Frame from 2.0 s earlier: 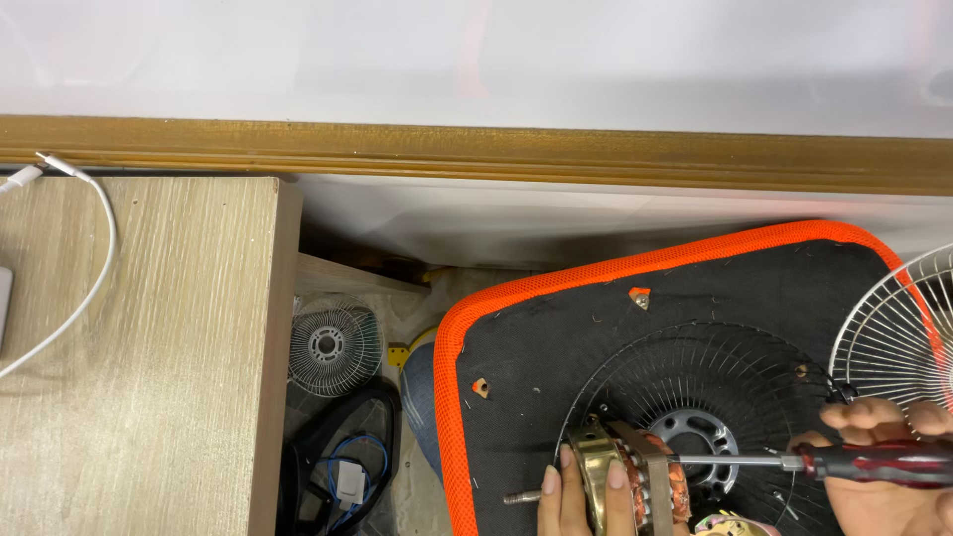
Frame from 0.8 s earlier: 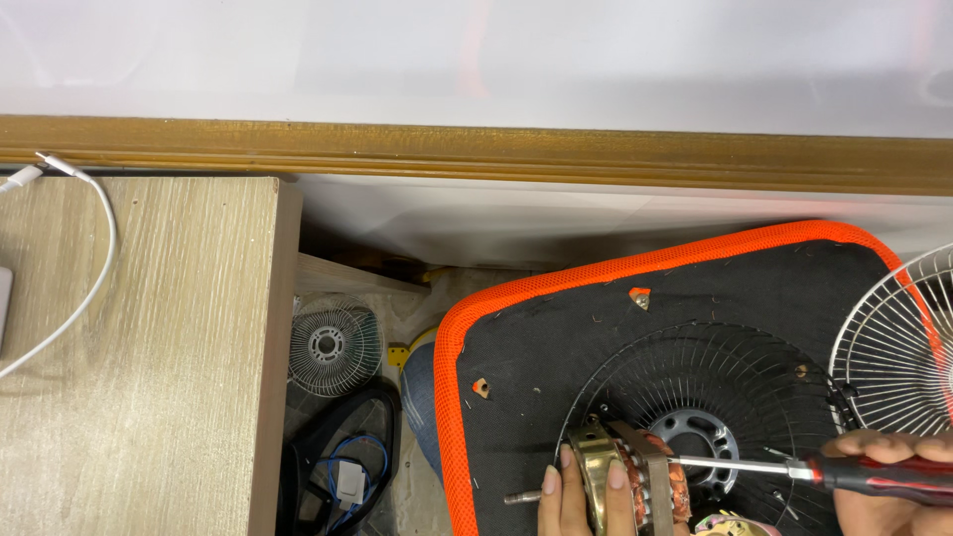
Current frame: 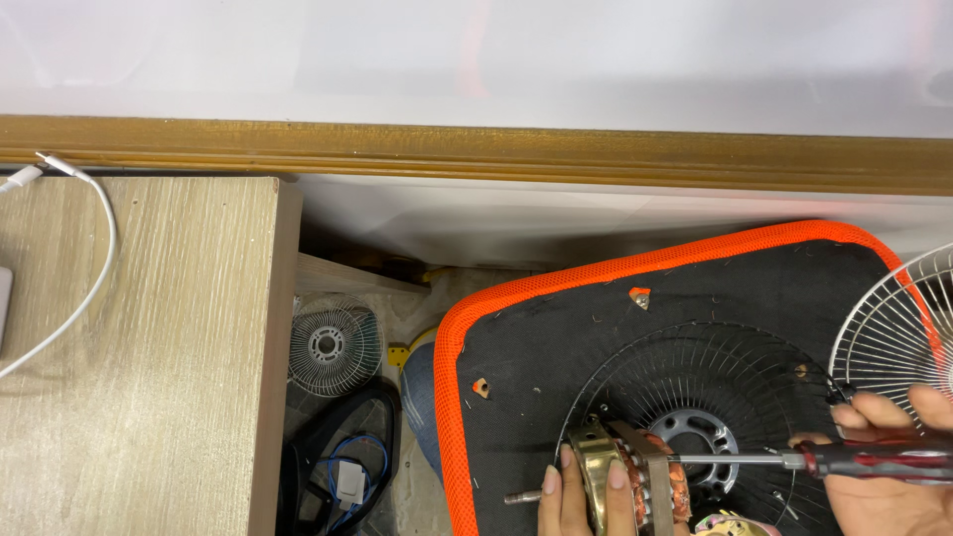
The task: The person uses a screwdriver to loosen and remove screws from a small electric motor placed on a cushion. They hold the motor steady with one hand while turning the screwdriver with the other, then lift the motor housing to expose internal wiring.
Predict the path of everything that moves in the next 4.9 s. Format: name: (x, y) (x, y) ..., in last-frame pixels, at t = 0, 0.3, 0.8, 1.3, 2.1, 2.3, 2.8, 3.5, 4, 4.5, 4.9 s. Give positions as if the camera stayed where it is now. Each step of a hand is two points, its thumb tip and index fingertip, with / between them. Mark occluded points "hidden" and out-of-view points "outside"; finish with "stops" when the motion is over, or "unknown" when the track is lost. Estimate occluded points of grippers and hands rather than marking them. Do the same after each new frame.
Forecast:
right hand: outside/(920, 408) outside/(907, 410) (936, 495)/(903, 438) (950, 489)/(909, 434) outside/(928, 417) (949, 502)/(904, 419) outside/(923, 421) outside/(933, 414) outside/(914, 446) outside/(921, 413) outside/(925, 433)

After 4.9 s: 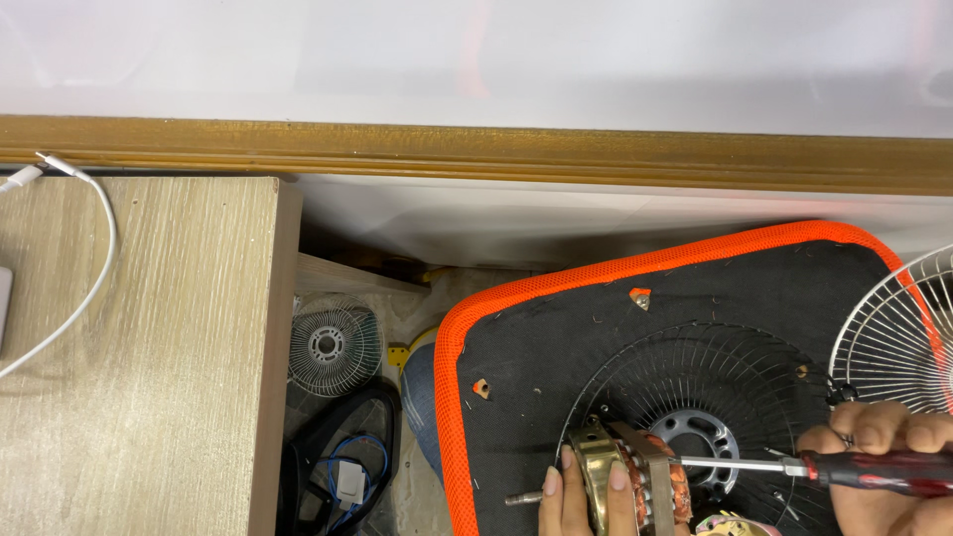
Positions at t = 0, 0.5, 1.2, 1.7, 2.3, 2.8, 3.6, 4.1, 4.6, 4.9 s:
right hand: outside/(924, 432) (946, 469)/(895, 430) outside/(931, 439) outside/(929, 434) (945, 482)/(914, 459) (947, 503)/(922, 463) outside/(924, 419) outside/(920, 405) outside/(920, 424) (948, 511)/(922, 463)

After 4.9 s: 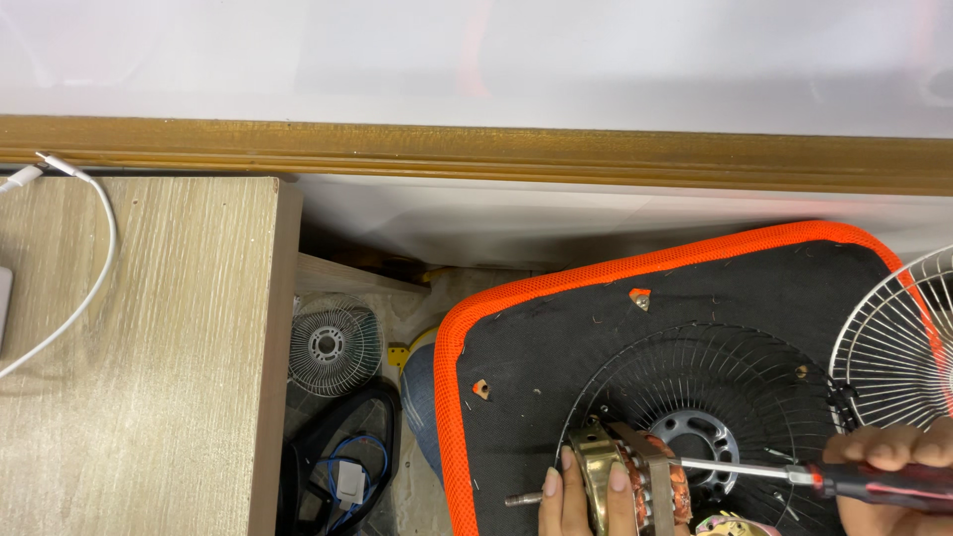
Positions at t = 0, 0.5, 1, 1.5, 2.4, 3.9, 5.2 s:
red and black screwdriver: (835, 479) (833, 473) (832, 465) (832, 472) (831, 462) (830, 456) (825, 449)
right hand: (951, 509)/(924, 461) (929, 495)/(917, 466) outside/(933, 425) (940, 498)/(912, 470) (949, 472)/(919, 442) (936, 470)/(934, 436) (943, 472)/(912, 451)

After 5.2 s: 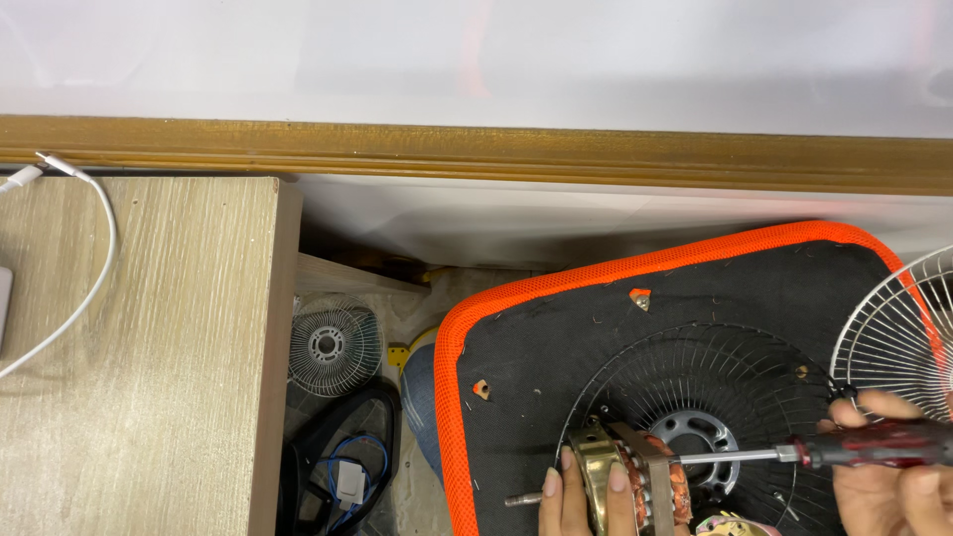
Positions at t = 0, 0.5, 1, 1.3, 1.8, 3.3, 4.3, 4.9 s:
red and black screwdriver: (823, 450) (828, 458) (833, 469) (828, 472) (828, 472) (824, 447) (825, 455) (827, 458)
right hand: (941, 472)/(910, 451) outside/(917, 431) (952, 481)/(939, 448) outside/(911, 434) (942, 480)/(921, 437) (950, 465)/(918, 409) (949, 465)/(899, 426) outside/(912, 423)

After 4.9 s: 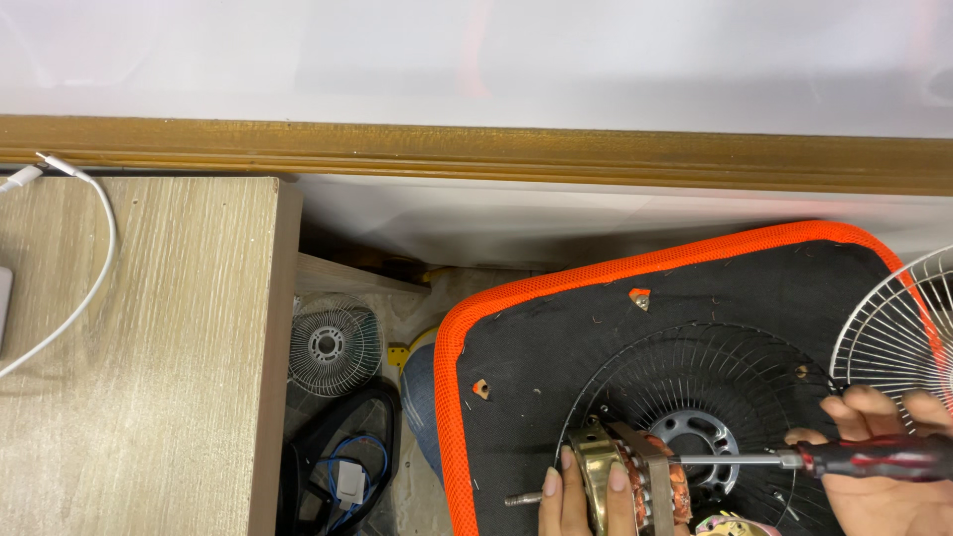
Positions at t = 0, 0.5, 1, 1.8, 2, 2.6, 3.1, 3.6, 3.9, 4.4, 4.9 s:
red and black screwdriver: (826, 459) (824, 452) (827, 456) (829, 459) (827, 464) (825, 453) (827, 456) (828, 467) (830, 467) (837, 481) (830, 472)
right hand: outside/(911, 423) (950, 465)/(897, 414) outside/(923, 412) (944, 476)/(912, 429) (939, 494)/(901, 422) outside/(911, 411) (952, 459)/(912, 418) (949, 470)/(900, 422) (952, 478)/(928, 415) outside/(926, 459) outside/(930, 415)

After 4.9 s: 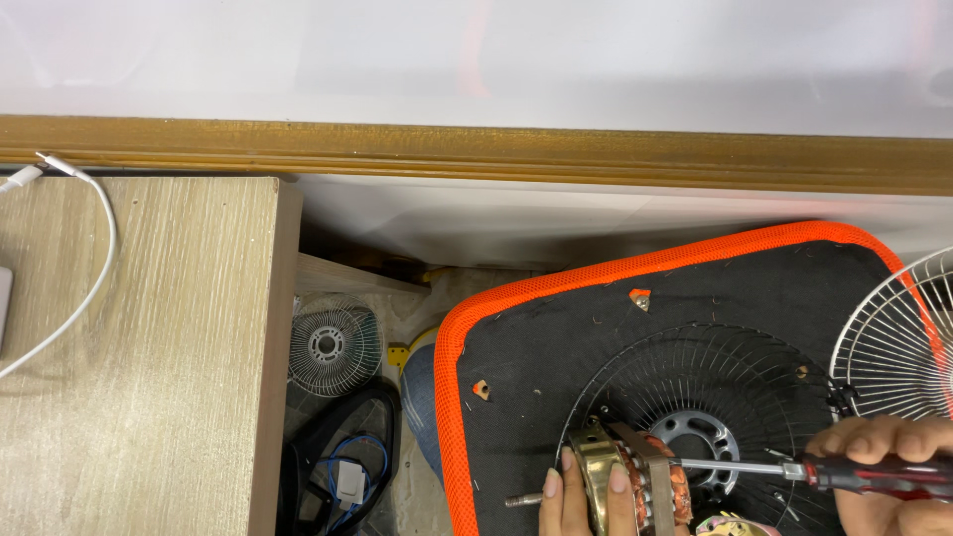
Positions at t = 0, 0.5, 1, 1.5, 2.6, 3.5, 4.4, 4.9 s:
red and black screwdriver: (829, 472) (834, 470) (834, 475) (833, 469) (828, 464) (832, 472) (827, 453) (830, 467)
right hand: outside/(929, 415) outside/(920, 458) outside/(922, 426) (943, 480)/(906, 444) outside/(910, 425) outside/(917, 424) (952, 478)/(909, 416) outside/(916, 407)

